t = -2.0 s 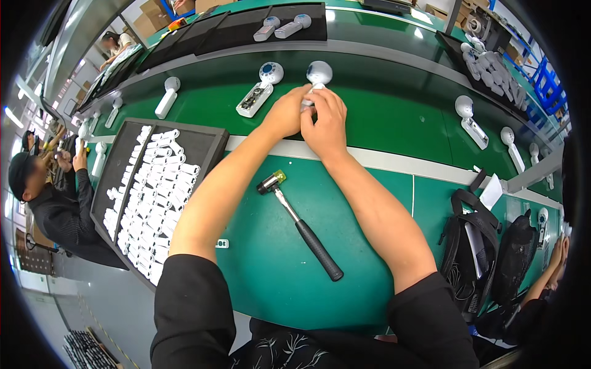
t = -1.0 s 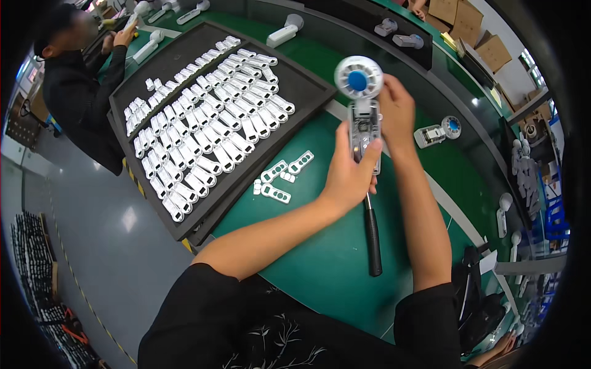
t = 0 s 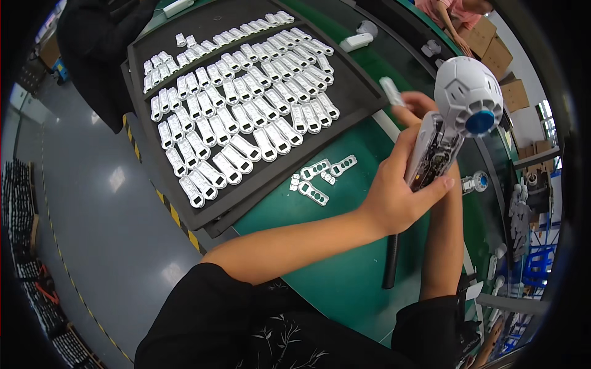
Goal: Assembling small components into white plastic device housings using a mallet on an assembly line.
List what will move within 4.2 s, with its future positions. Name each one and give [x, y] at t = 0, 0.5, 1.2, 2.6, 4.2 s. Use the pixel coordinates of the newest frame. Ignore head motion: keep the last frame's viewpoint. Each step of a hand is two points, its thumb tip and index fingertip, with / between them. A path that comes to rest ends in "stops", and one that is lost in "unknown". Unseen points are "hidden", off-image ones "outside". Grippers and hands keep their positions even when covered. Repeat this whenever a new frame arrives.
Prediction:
mallet with black grip and yellow tip: [391, 254] [391, 254] [391, 254] [443, 203] [403, 218]
white handheld fan with blue hub: [450, 129] [444, 125] [450, 155] [447, 132] [451, 162]
small white cover plate: [392, 92] [435, 174] [432, 190] [430, 153] [445, 171]
left hand: [446, 186]/[428, 125] [426, 176]/[424, 110] [419, 188]/[432, 137] [437, 181]/[433, 125] [419, 169]/[420, 161]
right hand: [399, 111]/[400, 103] [447, 183]/[446, 174] [439, 200]/[440, 193] [449, 204]/[433, 212] [451, 178]/[431, 179]

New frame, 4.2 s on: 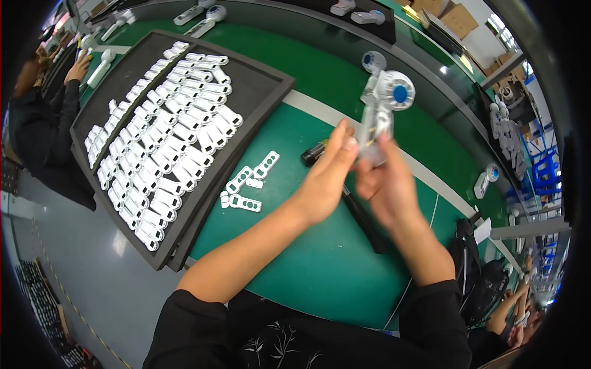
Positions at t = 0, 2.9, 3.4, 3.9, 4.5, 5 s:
white handheld fan with blue hub: [381, 115] hidden [485, 172] stops
white handheld fan with blue hub: [207, 22] [207, 22] [207, 22] [207, 22] [207, 22] [319, 56]
left hand: [341, 139]/[350, 128] [367, 155]/[373, 153] [361, 164]/[366, 156] [395, 309]/[435, 255] [355, 81]/[357, 67] [310, 64]/[295, 63]

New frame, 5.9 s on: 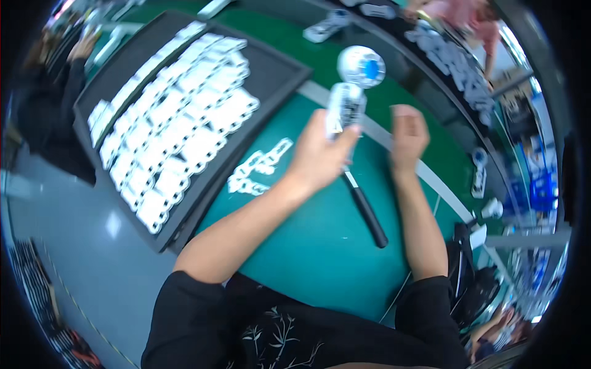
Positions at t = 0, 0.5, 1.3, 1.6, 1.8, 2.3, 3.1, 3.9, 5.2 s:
mallet with black grip and yellow tip: [356, 191] [356, 191] [356, 191] [356, 191] [356, 191] [356, 191] [349, 183] [374, 162] [413, 169]
white handheld fan with blue hub: [350, 95] [345, 111] [355, 112] [315, 63] [341, 85] [360, 109] [330, 80] [324, 86] [351, 91]
small white cover plate: hidden hidden hidden hidden [370, 134] [360, 161] [316, 107] [315, 107] [330, 113]
left hand: [354, 129]/[344, 125] [397, 186]/[404, 170] [356, 153]/[365, 140] [306, 118]/[312, 108] [327, 141]/[319, 105] [345, 159]/[337, 106] [333, 127]/[323, 94] [328, 126]/[322, 99] [340, 135]/[333, 114]
right hand: [394, 110]/[390, 108] [240, 124]/[239, 111] [209, 83]/[214, 79] [293, 122]/[290, 121] [368, 144]/[371, 111] [363, 169]/[374, 132] [336, 174]/[348, 173] [376, 161]/[365, 186] [393, 175]/[379, 190]

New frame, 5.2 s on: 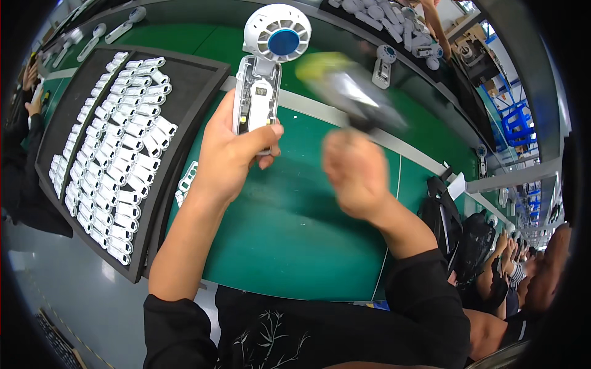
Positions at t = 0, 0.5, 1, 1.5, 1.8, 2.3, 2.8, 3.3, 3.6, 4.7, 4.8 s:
mallet with black grip and yellow tip: [356, 138] [264, 198] stops
white handheld fan with blue hub: [262, 76] [202, 71] [248, 90] [271, 107] [279, 100] [304, 74] [422, 96] stops
white handheld fan with blue hub: [335, 38] [335, 38] [335, 38] [335, 38] [335, 38] [335, 38] [341, 55] [308, 50] [318, 51] [363, 76] [363, 76]
small white cover plate: [260, 103] [200, 96] [256, 115] [279, 129] [289, 119] [316, 89] hidden hidden hidden hidden hidden
left hand: [275, 123]/[265, 104] [190, 85]/[219, 80] [240, 99]/[273, 94] [267, 111]/[287, 103] [265, 112]/[287, 113] [259, 106]/[277, 110] [253, 103]/[277, 99] [248, 101]/[274, 100] [248, 103]/[273, 102] [122, 126]/[131, 123] [102, 132]/[111, 129]
right hand: [337, 150]/[329, 168] [280, 170]/[279, 167] [279, 184]/[271, 169] [278, 179]/[271, 165] [285, 152]/[279, 163] [320, 105]/[310, 119] [344, 70]/[351, 68] [304, 76]/[312, 50] [313, 69]/[323, 51] [311, 71]/[310, 67] [312, 72]/[311, 68]

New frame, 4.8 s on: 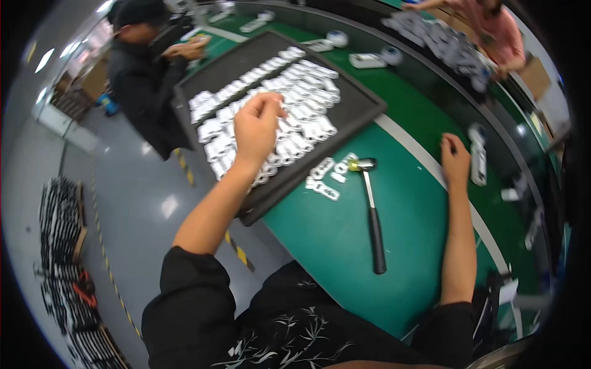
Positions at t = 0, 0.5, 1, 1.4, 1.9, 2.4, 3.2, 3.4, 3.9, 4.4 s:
white handheld fan with blue hub: [325, 42] [325, 42] [325, 42] [325, 42] [325, 42] [325, 42] [325, 42] [325, 42] [384, 80] [400, 111]
left hand: [274, 99]/[282, 102] [192, 113]/[184, 120] [183, 122]/[182, 129] [217, 90]/[212, 84] [447, 301]/[455, 277] [483, 284]/[496, 256] [438, 177]/[436, 176] [436, 171]/[427, 174] [441, 180]/[427, 185] [433, 126]/[416, 120]
right hand: [445, 139]/[445, 135] [448, 138]/[447, 135] [447, 135]/[445, 132] [444, 135]/[444, 132] [444, 134]/[443, 132] [444, 139]/[444, 137] [436, 134]/[435, 130] [438, 135]/[438, 131] [403, 91]/[396, 75] [462, 131]/[454, 106]

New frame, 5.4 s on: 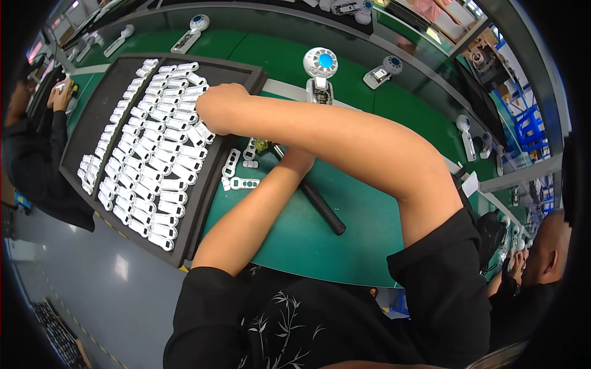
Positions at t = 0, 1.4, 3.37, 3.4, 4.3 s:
mallet with black grip and yellow tip: [305, 187] [305, 187] [402, 165] [371, 146] [337, 161]
white handheld fan with blue hub: [319, 85] [373, 95] [330, 68] [335, 70] [316, 74]
small white cover plate: hidden [344, 124] [300, 98] [303, 100] [284, 99]
left hand: [336, 125]/[329, 108] [339, 132]/[316, 89] [317, 115]/[303, 85] [319, 116]/[305, 86] [266, 88]/[301, 84]
right hand: [219, 123]/[218, 119] [348, 127]/[351, 91] [337, 121]/[330, 145] [337, 121]/[331, 146] [328, 114]/[336, 122]

